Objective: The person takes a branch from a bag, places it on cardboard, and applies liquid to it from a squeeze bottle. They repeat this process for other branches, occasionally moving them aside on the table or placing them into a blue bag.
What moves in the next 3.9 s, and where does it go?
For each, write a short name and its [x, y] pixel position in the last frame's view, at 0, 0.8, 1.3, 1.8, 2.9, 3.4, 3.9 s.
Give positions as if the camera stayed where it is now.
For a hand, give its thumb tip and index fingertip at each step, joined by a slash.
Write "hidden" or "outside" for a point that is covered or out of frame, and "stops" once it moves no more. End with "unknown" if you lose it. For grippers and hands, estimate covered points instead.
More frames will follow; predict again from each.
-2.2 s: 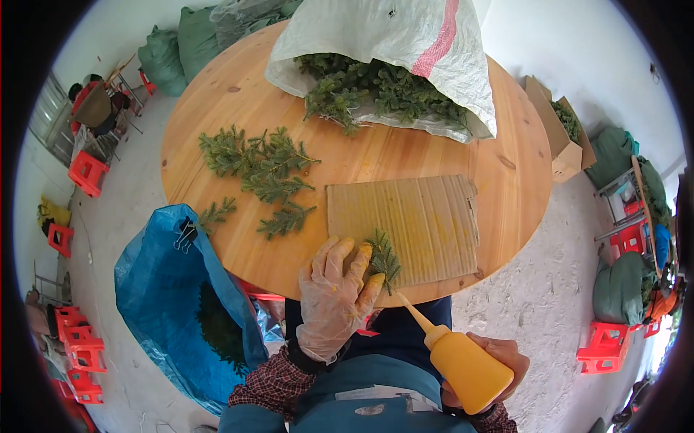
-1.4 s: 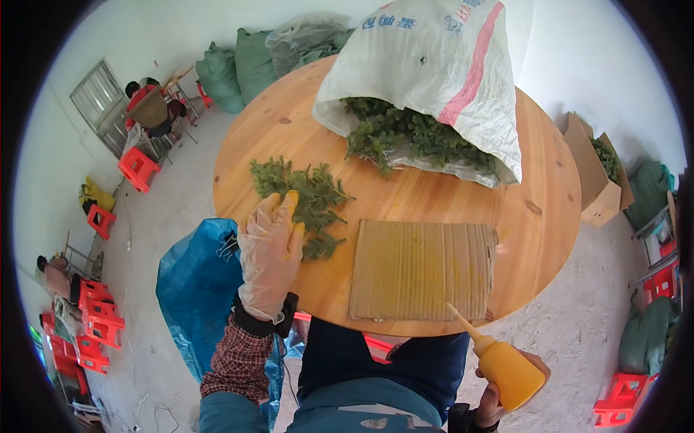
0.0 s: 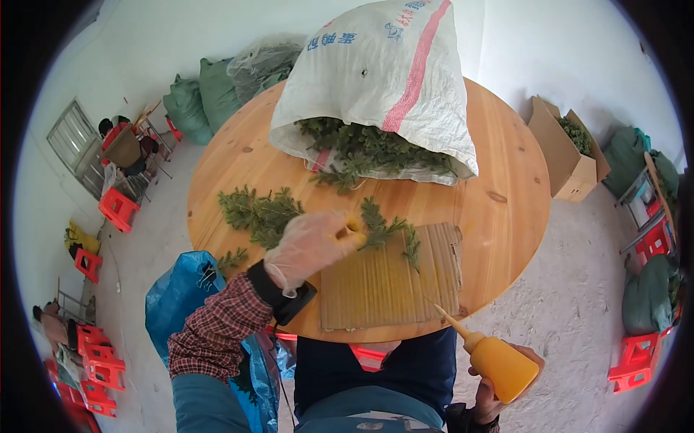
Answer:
yellow squeeze bottle: [502, 367] [490, 364] [480, 364] [462, 371] [409, 373] [407, 393] [449, 397]
green fir sprig: [380, 235] [350, 304] [349, 304] [358, 304] [354, 297] [357, 299] [292, 248]
left hand: [359, 239]/[348, 225] [341, 330]/[336, 331] [338, 324]/[345, 307] [349, 318]/[352, 286] [356, 316]/[344, 281] [356, 315]/[345, 281] [347, 309]/[334, 273]
right hand: [489, 379]/[516, 348] [473, 383]/[505, 342] [450, 385]/[492, 347] [431, 394]/[481, 344] [375, 387]/[428, 354] [377, 406]/[421, 374] [408, 418]/[470, 379]

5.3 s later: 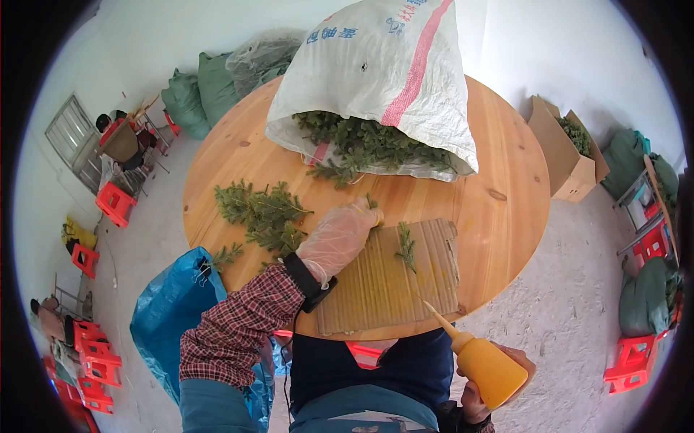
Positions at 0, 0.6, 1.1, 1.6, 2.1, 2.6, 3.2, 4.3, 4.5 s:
yellow squeeze bottle: [490, 370] [480, 374] [435, 356] [434, 361] [441, 382] [465, 386] [492, 369] [506, 368] [508, 368]
green fir sprig: [373, 208] [368, 288] [370, 284] [371, 284] [373, 287] [370, 287] [370, 287] hidden hidden
green fir sprig: [406, 247] [406, 247] [406, 247] [406, 247] [406, 247] [406, 247] [406, 247] [382, 262] [382, 261]
left hand: [365, 229]/[375, 219] [352, 312]/[350, 278] [361, 302]/[353, 272] [360, 301]/[354, 271] [362, 301]/[353, 272] [355, 301]/[354, 266] [298, 258]/[295, 233] [383, 297]/[388, 284] [369, 298]/[372, 282]
right hand: [475, 384]/[476, 356] [443, 391]/[491, 354] [392, 378]/[460, 337] [392, 381]/[455, 343] [398, 399]/[463, 364] [422, 406]/[487, 367] [470, 382]/[506, 348] [488, 387]/[515, 347] [486, 386]/[514, 346]

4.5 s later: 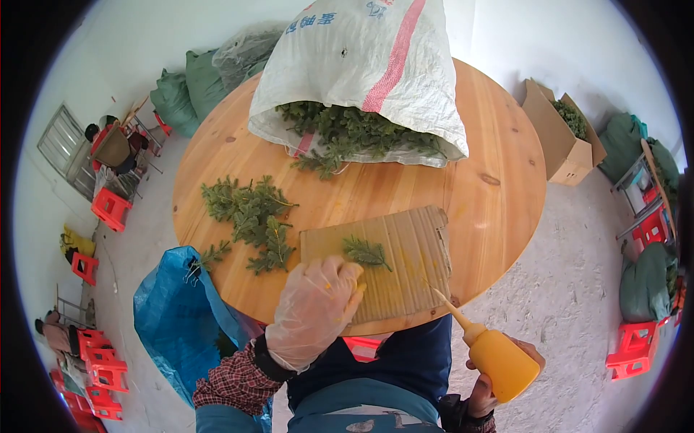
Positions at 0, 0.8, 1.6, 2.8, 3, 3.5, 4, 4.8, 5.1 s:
yellow squeeze bottle: [503, 364] [479, 365] [434, 338] [489, 364] [496, 348] [498, 331] [495, 334] [493, 332] [506, 338]
green fir sprig: [367, 253] [355, 279] [353, 274] [357, 278] [366, 281] [281, 224] hidden hidden hidden
left hand: [355, 293]/[357, 276] [336, 313]/[350, 290] [345, 318]/[356, 292] [341, 311]/[351, 282] [352, 295]/[361, 262] [274, 240]/[258, 184] [257, 222]/[253, 195] [199, 307]/[189, 289] [211, 240]/[209, 214]
right hand: [480, 385]/[511, 340] [444, 385]/[489, 346] [398, 359]/[459, 316] [463, 383]/[493, 340] [488, 370]/[495, 326] [491, 347]/[502, 322] [487, 351]/[505, 319] [486, 354]/[498, 321] [498, 356]/[511, 325]

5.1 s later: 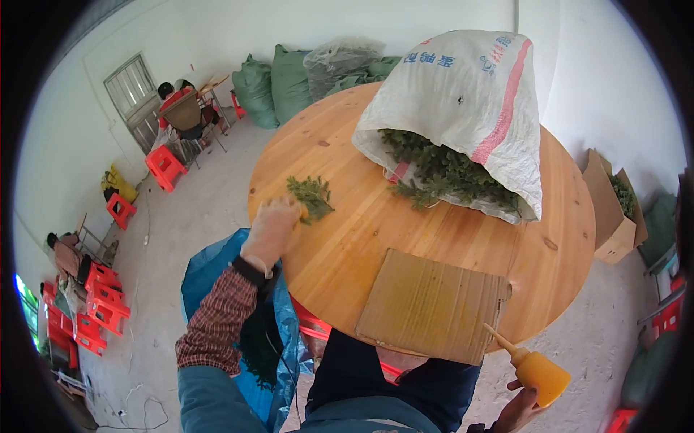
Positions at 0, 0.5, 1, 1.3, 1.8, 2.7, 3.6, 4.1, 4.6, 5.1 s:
yellow squeeze bottle: [541, 377] [537, 376] [541, 371] [544, 370] [543, 381] [509, 341] [487, 318] [441, 274] [482, 343] [452, 352]
small bunch of fir sprigs: [311, 197] [323, 207] [247, 301] hidden hidden hidden hidden hidden hidden hidden
green fir sprig: hidden hidden hidden hidden hidden [389, 255] [382, 288] [377, 293] [382, 291] [383, 291]
green fir sprig: hidden hidden hidden hidden hidden [407, 260] [405, 278] [405, 266] stops
left hand: [295, 233]/[300, 208] [312, 222]/[311, 192] [246, 318]/[246, 287] [244, 294]/[242, 277] [415, 205]/[419, 195] [379, 274]/[376, 265] [373, 312]/[375, 297] [369, 316]/[370, 300] [375, 306]/[368, 283] [377, 306]/[370, 285]
right hand: [535, 388]/[545, 368] [532, 386]/[544, 369] [541, 380]/[541, 365] [542, 381]/[545, 365] [541, 390]/[552, 370] [522, 350]/[511, 329] [500, 329]/[487, 307] [452, 282]/[436, 264] [473, 355]/[489, 328] [416, 368]/[476, 336]

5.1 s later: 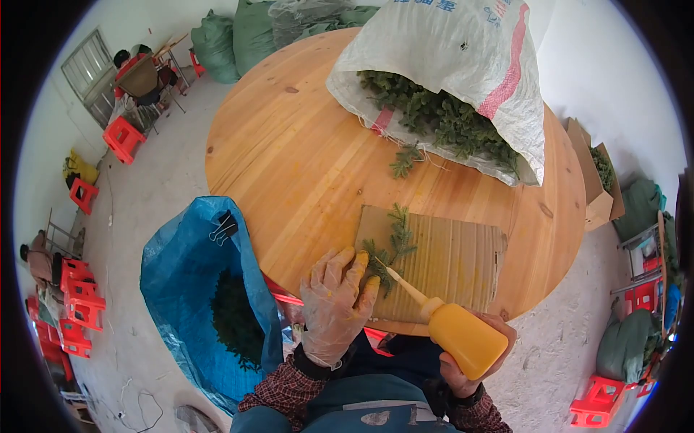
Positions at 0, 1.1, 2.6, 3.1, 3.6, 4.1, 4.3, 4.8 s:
yellow squeeze bottle: [467, 339] [466, 342] [478, 361] [511, 337] [507, 311] stops
green fir sprig: [377, 265] [379, 264] [380, 265] [376, 259] [330, 220] [328, 230] stops
green fir sprig: [401, 233] [401, 233] [401, 233] [401, 233] [401, 233] [403, 245] [386, 275] [378, 275]
left hand: [371, 283]/[361, 259] [370, 284]/[361, 261] [368, 284]/[361, 260] [382, 292]/[379, 260] [358, 265]/[353, 239] [391, 281]/[385, 267] [383, 315]/[376, 305] [369, 300]/[378, 285]
right hand: [428, 360]/[491, 318] [427, 360]/[488, 322] [444, 381]/[501, 341] [509, 359]/[505, 319] [518, 326]/[506, 297] stops

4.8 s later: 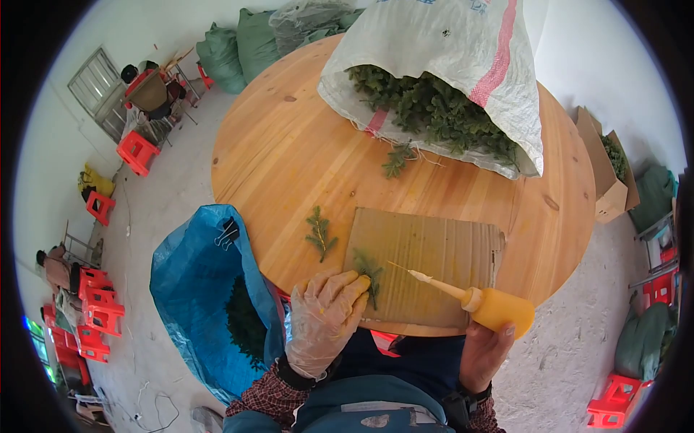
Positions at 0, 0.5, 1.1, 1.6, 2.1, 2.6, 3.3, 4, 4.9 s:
yellow squeeze bottle: [501, 311] [485, 342] [458, 339] [449, 352] [439, 356] [441, 377] [514, 347] [503, 302] [513, 301]
green fir sprig: [368, 275] [375, 276] [378, 269] [379, 269] [380, 269] [381, 269] [369, 270] hidden hidden
green fir sprig: [397, 160] [397, 160] [397, 160] [397, 160] [397, 160] [397, 160] [397, 160] [397, 160] [345, 174]
left hand: [359, 300]/[365, 285] [363, 295]/[368, 280] [367, 292]/[369, 275] [368, 291]/[369, 275] [368, 291]/[369, 274] [371, 288]/[366, 272] [353, 285]/[350, 263] [318, 231]/[316, 212] [333, 176]/[333, 164]
right hand: [514, 326]/[503, 297] [471, 365]/[493, 314] [419, 359]/[484, 318] [402, 372]/[474, 329] [393, 374]/[465, 336] [394, 399]/[468, 355] [491, 371]/[510, 327] [511, 314]/[504, 286] [526, 312]/[513, 286]

